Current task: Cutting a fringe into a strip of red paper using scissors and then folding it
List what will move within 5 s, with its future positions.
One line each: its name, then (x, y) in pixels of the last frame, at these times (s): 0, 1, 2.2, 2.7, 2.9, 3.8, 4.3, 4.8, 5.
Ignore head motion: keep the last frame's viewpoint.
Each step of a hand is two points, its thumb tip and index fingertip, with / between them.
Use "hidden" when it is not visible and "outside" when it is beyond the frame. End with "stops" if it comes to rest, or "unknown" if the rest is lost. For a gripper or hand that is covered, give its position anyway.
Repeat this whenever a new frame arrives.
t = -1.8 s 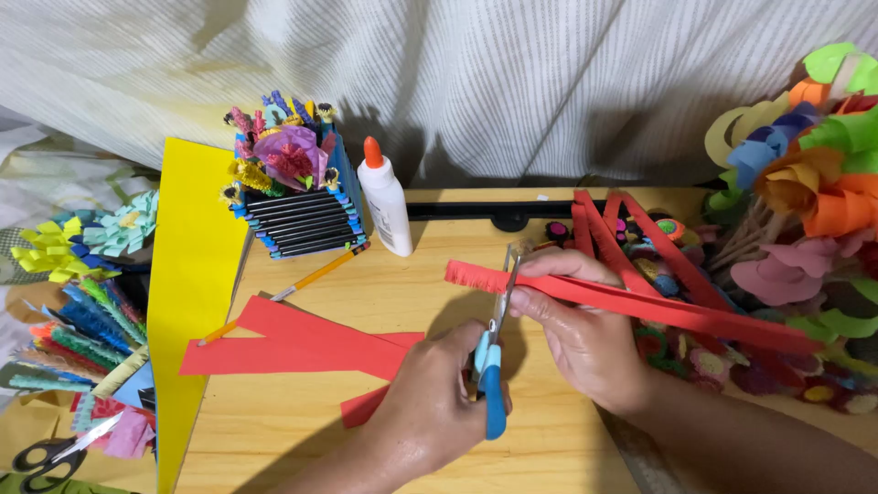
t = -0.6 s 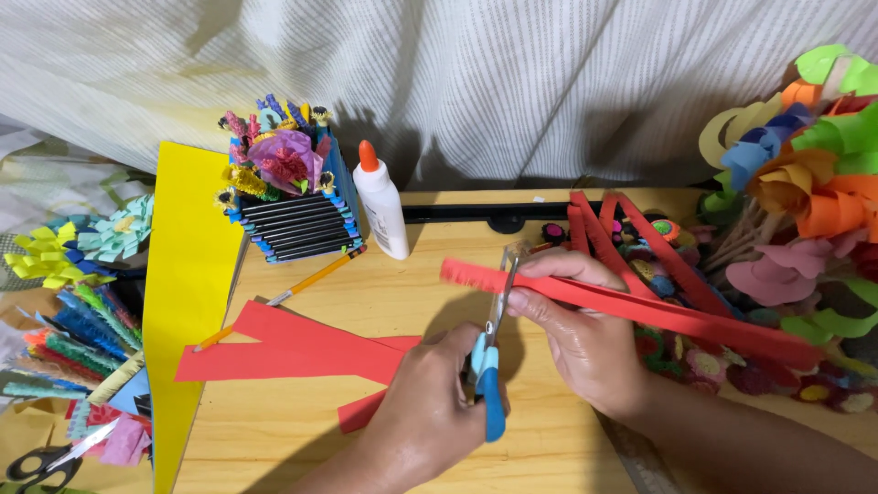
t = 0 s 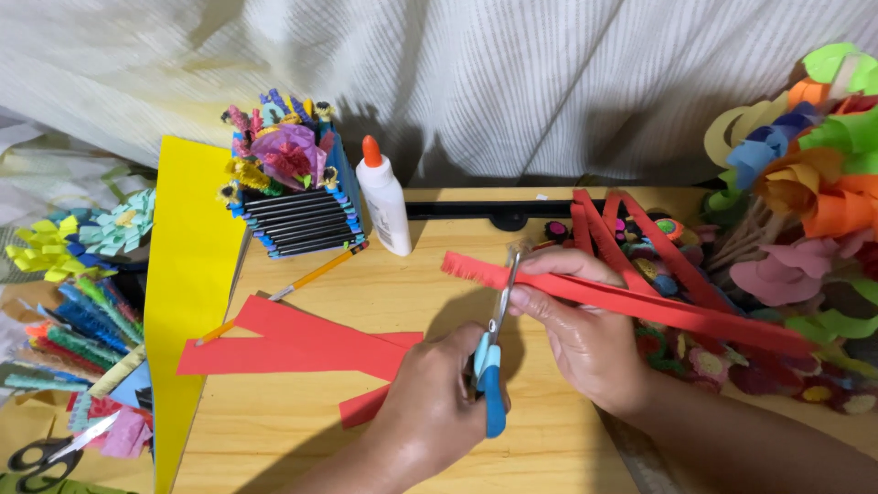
blue-handled scissors: (490, 349) (491, 348) (438, 366) (444, 382) stops
fringed red paper strip: (624, 301) (632, 308) (649, 281) (603, 303) (589, 306) (603, 324) (605, 329) stops
left hand: (497, 393)/(484, 383) (483, 384)/(475, 381) (399, 400)/(412, 345) (408, 322)/(400, 349) (406, 274)/(409, 292) (441, 304)/(453, 304) (465, 319)/(462, 311) (463, 326)/(465, 316) (466, 330)/(468, 318)
right hand: (516, 298)/(526, 270) (522, 297)/(533, 271) (548, 268)/(552, 253) (511, 300)/(508, 282) (501, 306)/(494, 287) (499, 305)/(488, 293) (485, 316)/(476, 310) (488, 318)/(478, 308) (474, 336)/(480, 317)

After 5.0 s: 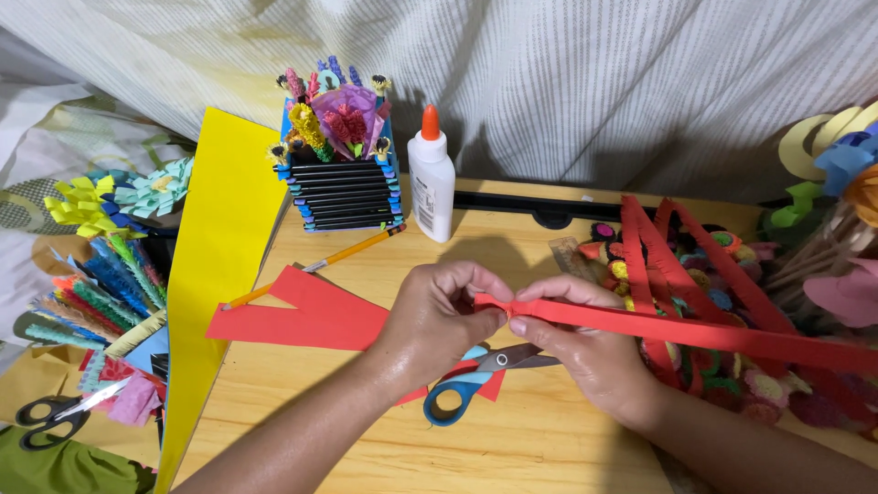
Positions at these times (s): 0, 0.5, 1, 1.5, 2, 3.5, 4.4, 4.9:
fringed red paper strip: (665, 328) (675, 328) (676, 332) (673, 340) (672, 361) (660, 326) (645, 312) (637, 308)
left hand: (507, 315)/(512, 302) (513, 303)/(512, 274) (498, 288)/(501, 296) (502, 311)/(510, 288) (504, 305)/(506, 287) (493, 290)/(492, 276) (504, 279)/(511, 282) (509, 301)/(513, 276)
right hand: (513, 324)/(521, 304) (537, 302)/(535, 290) (537, 303)/(530, 290) (529, 309)/(526, 298) (527, 313)/(524, 303) (546, 301)/(538, 286) (533, 300)/(531, 282) (530, 302)/(532, 280)

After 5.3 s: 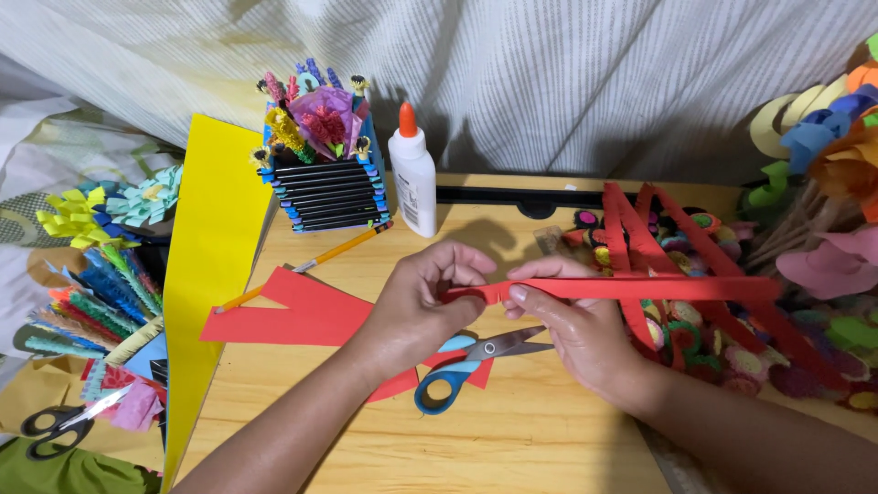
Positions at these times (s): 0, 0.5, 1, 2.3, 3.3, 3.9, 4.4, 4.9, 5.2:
blue-handled scissors: (466, 358) (466, 358) (466, 358) (466, 358) (472, 354) (460, 339) (550, 331) (531, 320) (523, 324)
fringed red paper strip: (610, 288) (618, 288) (619, 281) (610, 289) (622, 291) (675, 259) (708, 252) (694, 254) (695, 269)
flat red paper strip: (296, 325) (296, 325) (296, 325) (296, 325) (296, 325) (230, 366) (290, 360) stops
flat red paper strip: (348, 316) (348, 316) (348, 316) (348, 316) (348, 316) (282, 322) (345, 337) stops
left hand: (486, 305)/(494, 271) (458, 248)/(475, 255) (476, 290)/(481, 257) (493, 305)/(496, 277) (443, 378)/(455, 351) (421, 380)/(436, 354) (552, 399)/(545, 354) (540, 373)/(537, 335) (566, 377)/(532, 338)
right hand: (511, 292)/(513, 272) (523, 284)/(522, 268) (525, 277)/(522, 262) (519, 289)/(511, 271) (533, 274)/(523, 263) (579, 230)/(579, 216) (606, 211)/(607, 196) (596, 228)/(602, 209) (584, 245)/(591, 227)

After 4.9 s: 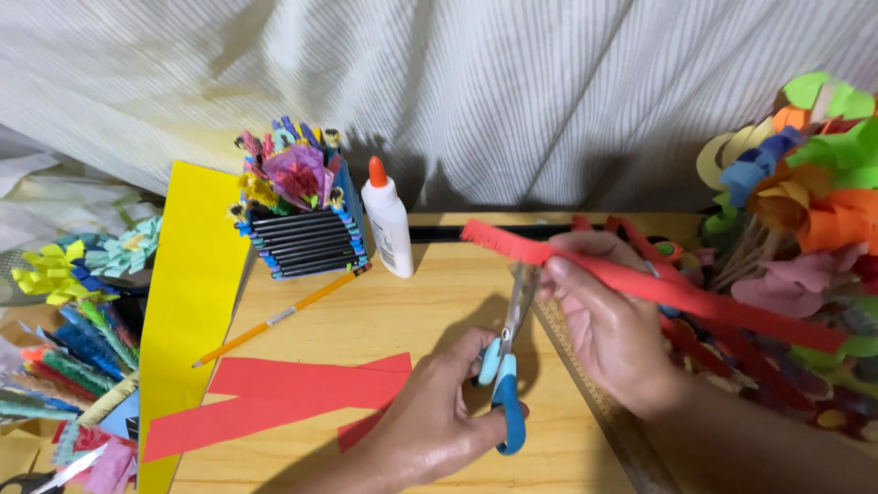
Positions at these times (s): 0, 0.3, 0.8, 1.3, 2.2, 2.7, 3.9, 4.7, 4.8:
fringed red paper strip: (648, 287) (648, 301) (635, 320) (630, 322) (638, 327) stops
left hand: (514, 410)/(510, 371) (539, 413)/(506, 375) (511, 405)/(512, 346) (513, 405)/(516, 335) (498, 403)/(503, 368) (499, 403)/(501, 379) (498, 408)/(501, 385) (492, 412)/(495, 393) (490, 408)/(491, 391)
right hand: (557, 266)/(561, 247) (546, 282)/(551, 265) (528, 306)/(530, 283) (523, 311)/(530, 290) (525, 309)/(532, 289) stops

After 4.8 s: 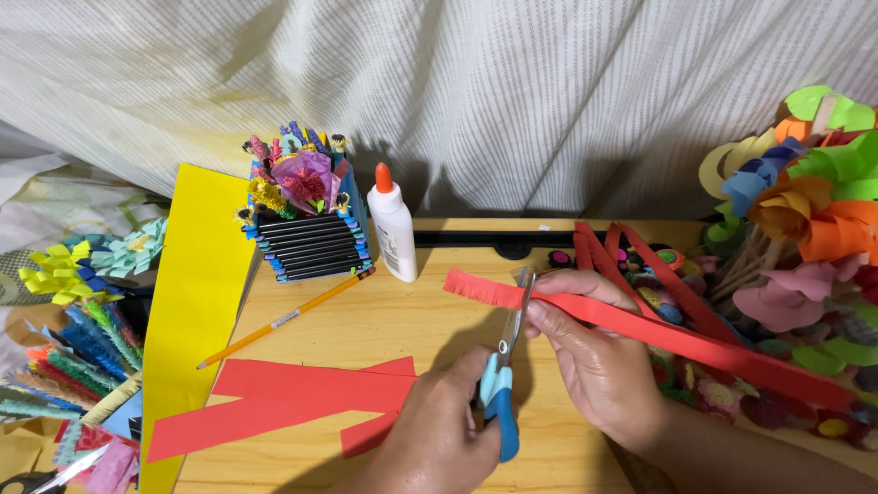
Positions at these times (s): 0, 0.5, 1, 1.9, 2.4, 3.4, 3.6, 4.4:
fringed red paper strip: (648, 331) (642, 329) (638, 326) (638, 329) (638, 327) (633, 324) stops

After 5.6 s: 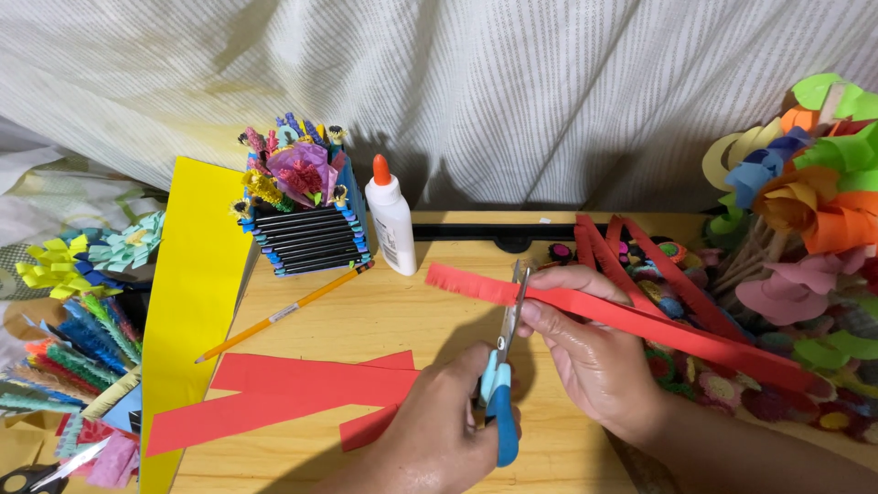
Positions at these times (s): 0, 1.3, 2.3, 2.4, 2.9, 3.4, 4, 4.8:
fringed red paper strip: (621, 317) (614, 316) (613, 316) (612, 316) (608, 313) (604, 315) stops
left hand: (508, 414)/(498, 402) (514, 411)/(511, 397) (488, 413)/(488, 403) (498, 411)/(492, 398) (511, 414)/(507, 399) (518, 418)/(514, 397) (495, 413)/(494, 404) (495, 413)/(501, 397)

